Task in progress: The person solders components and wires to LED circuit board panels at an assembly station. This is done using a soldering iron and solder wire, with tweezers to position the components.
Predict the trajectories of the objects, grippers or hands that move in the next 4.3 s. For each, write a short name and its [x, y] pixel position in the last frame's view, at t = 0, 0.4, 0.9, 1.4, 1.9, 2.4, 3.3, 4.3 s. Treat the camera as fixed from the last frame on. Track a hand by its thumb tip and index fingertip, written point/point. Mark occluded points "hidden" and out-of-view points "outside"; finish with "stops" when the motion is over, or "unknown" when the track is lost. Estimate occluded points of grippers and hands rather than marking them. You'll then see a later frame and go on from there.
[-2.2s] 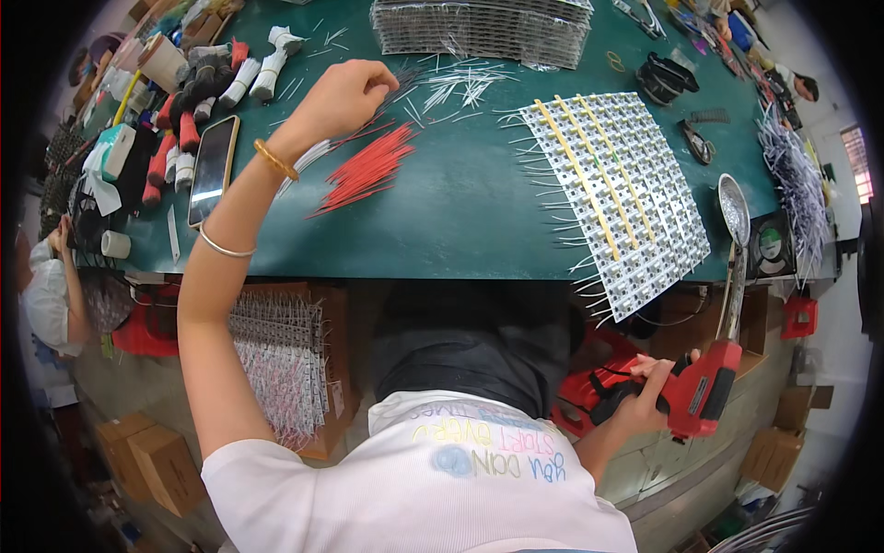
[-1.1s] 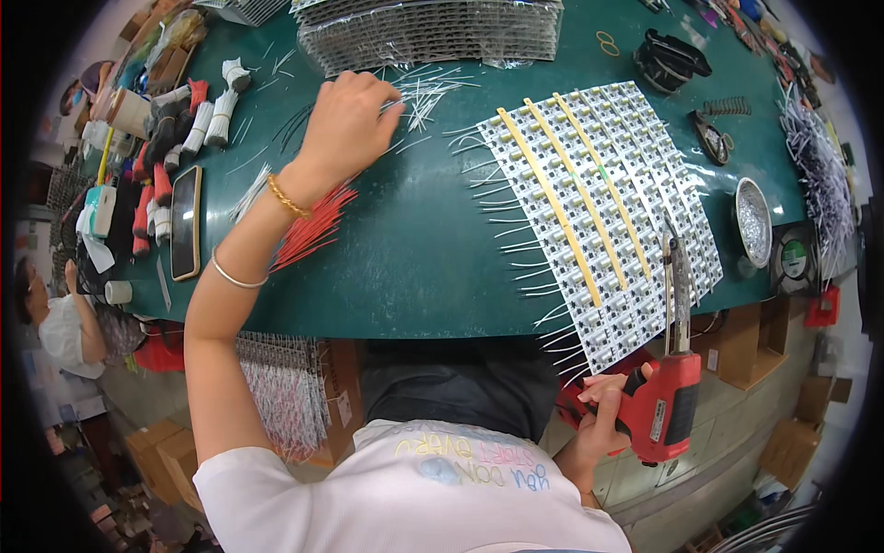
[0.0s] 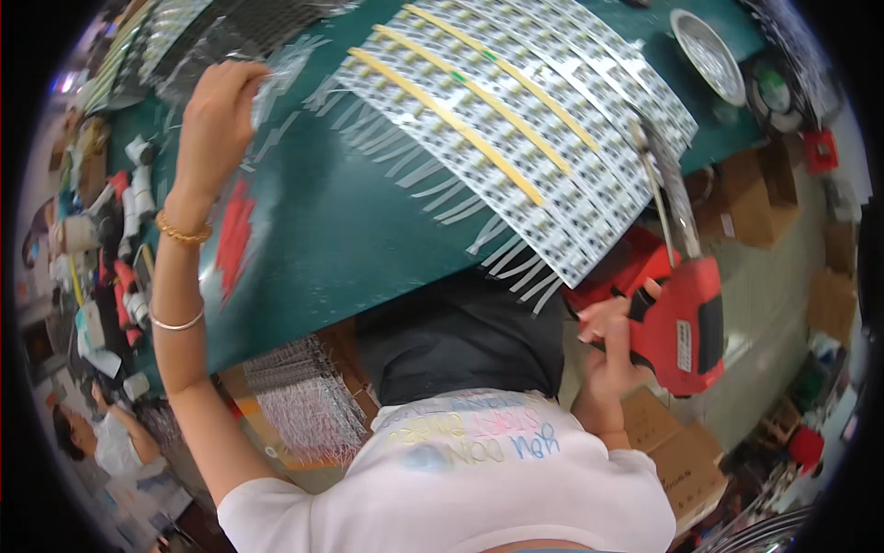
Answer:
red soldering gun: [688, 307] [695, 300] [738, 267] [729, 281] [664, 232] [626, 224] [621, 216] [680, 240]
small bunch of short white wires: hidden [323, 121] [314, 89] [355, 155] [477, 248] [507, 267] [505, 287] [455, 288]
left hand: [256, 78]/[265, 66] [308, 120]/[309, 115] [305, 111]/[300, 118] [349, 173]/[355, 186] [457, 260]/[468, 270] [494, 281]/[494, 291] [493, 289]/[497, 303] [451, 304]/[454, 312]
right hand: [615, 314]/[646, 272] [628, 311]/[660, 268] [677, 282]/[697, 256] [643, 297]/[690, 244] [545, 281]/[564, 237] [531, 278]/[526, 254] [528, 273]/[522, 254] [573, 258]/[619, 213]

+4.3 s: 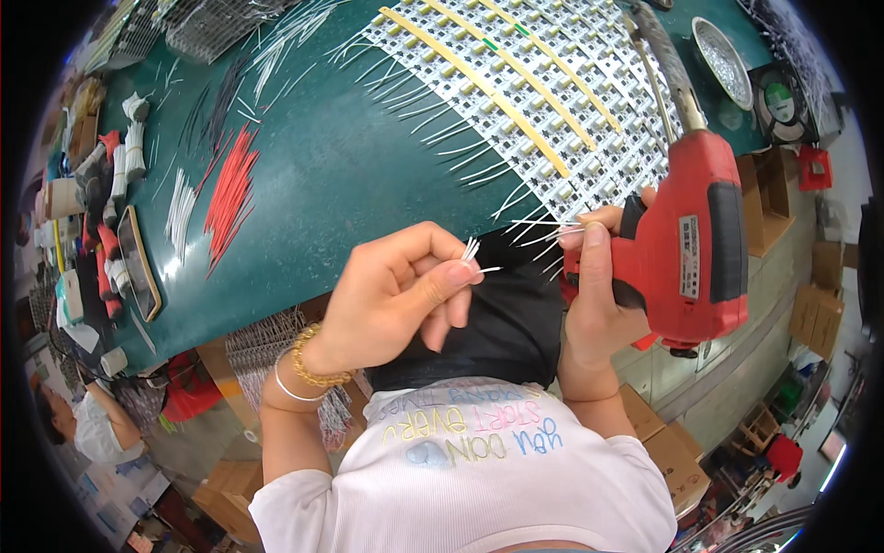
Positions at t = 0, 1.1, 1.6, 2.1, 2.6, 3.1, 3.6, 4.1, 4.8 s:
red soldering gun: [698, 214] [629, 279] [667, 235] [770, 271] [766, 14] outside outside outside [585, 4]
small bunch of short white wires: [471, 254] [557, 216] [566, 247] [405, 100] [383, 7] [391, 17] stops
left hand: [467, 270]/[468, 281] [542, 203]/[558, 218] [547, 259]/[539, 258] [395, 122]/[386, 135] [380, 13]/[364, 29] [386, 21]/[374, 37] [383, 28]/[371, 40] unknown
right hand: [593, 228]/[639, 185] [546, 246]/[554, 230] [566, 262]/[616, 205] [714, 285]/[714, 252] [759, 58]/[719, 34] outside/[587, 44] [595, 7]/[583, 61] [596, 4]/[586, 52] [584, 18]/[584, 72]

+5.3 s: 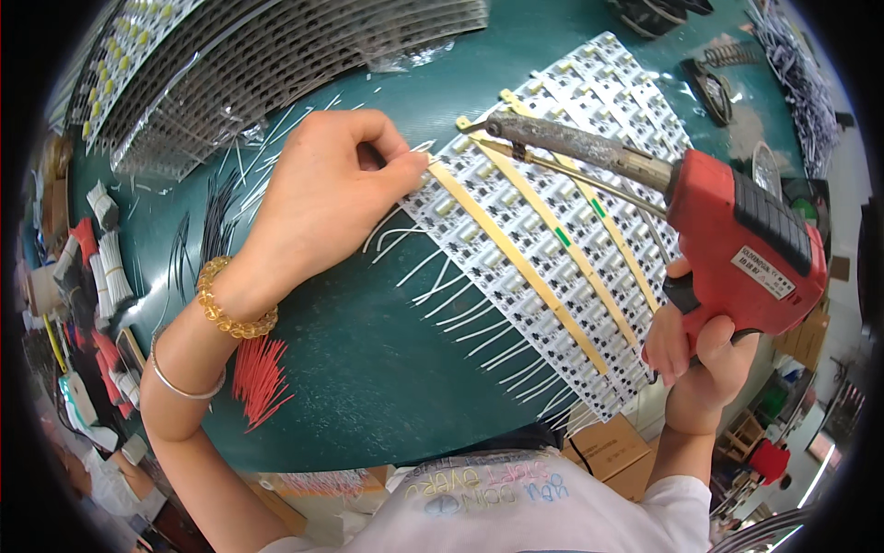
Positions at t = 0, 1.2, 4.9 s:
red soldering gun: [729, 228] [795, 323] [707, 246]
right hand: [731, 326]/[679, 257] [755, 419]/[741, 290] [690, 331]/[656, 261]

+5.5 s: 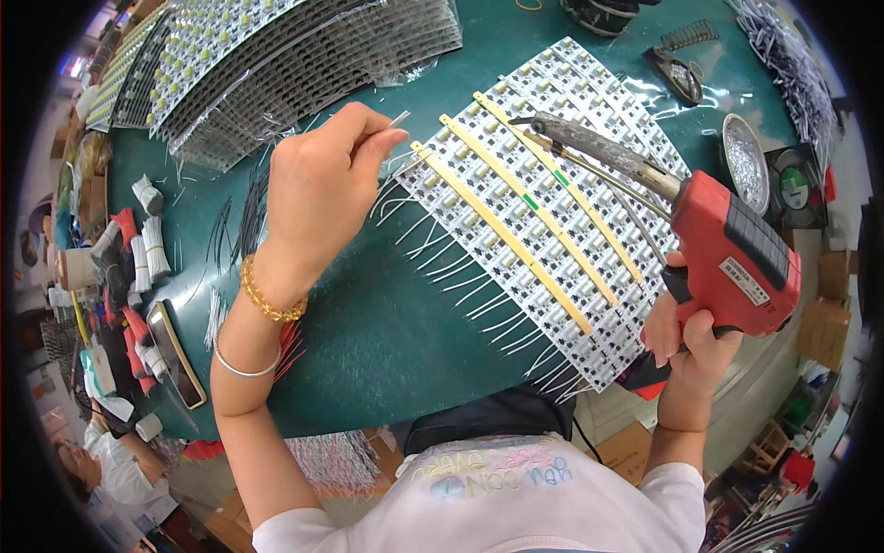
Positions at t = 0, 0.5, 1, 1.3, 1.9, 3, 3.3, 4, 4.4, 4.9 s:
red soldering gun: [722, 242] [676, 231] [670, 217] [653, 210] [647, 211] [659, 208] [721, 222] [669, 221] [659, 217] [688, 203]
small bunch of short white wires: [398, 122] [432, 143] [417, 168] [414, 173] [420, 173] [415, 175] [416, 130] [436, 171] [437, 174] [445, 180]
left hand: [393, 133]/[380, 137] [431, 152]/[416, 156] [430, 159]/[416, 163] [431, 161]/[416, 164] [431, 165]/[414, 165] [434, 165]/[416, 164] [405, 139]/[398, 140] [436, 180]/[418, 196] [442, 182]/[421, 193] [428, 184]/[422, 186]
right hand: [711, 314]/[674, 247] [654, 312]/[658, 234] [663, 290]/[635, 229] [656, 274]/[623, 243] [642, 276]/[620, 253] [657, 279]/[628, 236] [716, 294]/[670, 237] [664, 291]/[639, 241] [662, 288]/[630, 248] [681, 281]/[645, 233]

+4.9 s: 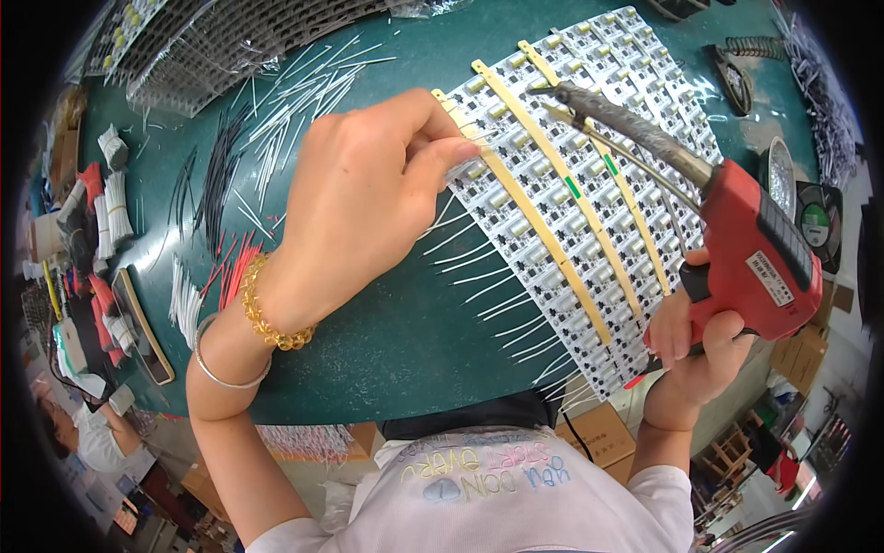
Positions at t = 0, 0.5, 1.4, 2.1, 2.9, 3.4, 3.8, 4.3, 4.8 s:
red soldering gun: [750, 235] [720, 247] [710, 240] [767, 286] [748, 274] [721, 271] [713, 270] stops
small bunch of short white wires: [472, 142] [467, 133] [469, 132] [501, 134] [485, 141] [487, 147] [486, 157] stops
left hand: [449, 145]/[441, 146] [465, 148]/[442, 157] [466, 148]/[443, 155] [480, 139]/[455, 144] [474, 147]/[457, 152] [471, 148]/[447, 157] [473, 154]/[448, 165] stops
right hand: [735, 324]/[690, 247] [717, 333]/[683, 257] [699, 312]/[669, 267] [740, 366]/[708, 281] [726, 357]/[693, 271] [708, 354]/[674, 278] [701, 351]/[669, 286] [704, 353]/[671, 280] [698, 345]/[670, 283]

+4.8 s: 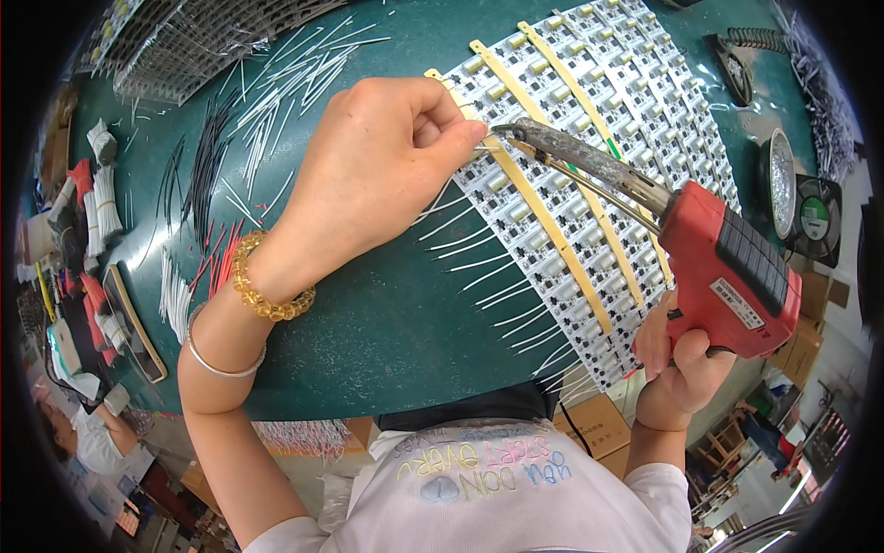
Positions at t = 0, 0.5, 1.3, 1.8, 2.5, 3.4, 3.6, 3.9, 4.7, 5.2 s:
red soldering gun: [716, 257] [734, 273] [741, 292] [718, 279] [712, 281] [708, 275] [706, 275] [725, 280] [738, 316] [717, 295]
small bunch of short white wires: [486, 141] [486, 141] [487, 139] [482, 153] [480, 157] [482, 156] [479, 157] [480, 157] [503, 150] [478, 169]
left hand: [474, 133]/[446, 149] [474, 133]/[446, 148] [480, 154]/[454, 155] [489, 157]/[466, 158] [491, 157]/[468, 157] [492, 155]/[466, 157] [491, 155]/[464, 157] [490, 155]/[464, 157] [496, 159]/[480, 159] [498, 163]/[479, 165]
right hand: [706, 337]/[675, 273] [714, 352]/[683, 272] [719, 376]/[687, 283] [705, 361]/[670, 292] [682, 359]/[673, 293] [676, 349]/[670, 291] [666, 342]/[672, 286] [707, 354]/[682, 282] [715, 387]/[689, 301] [704, 374]/[673, 302]

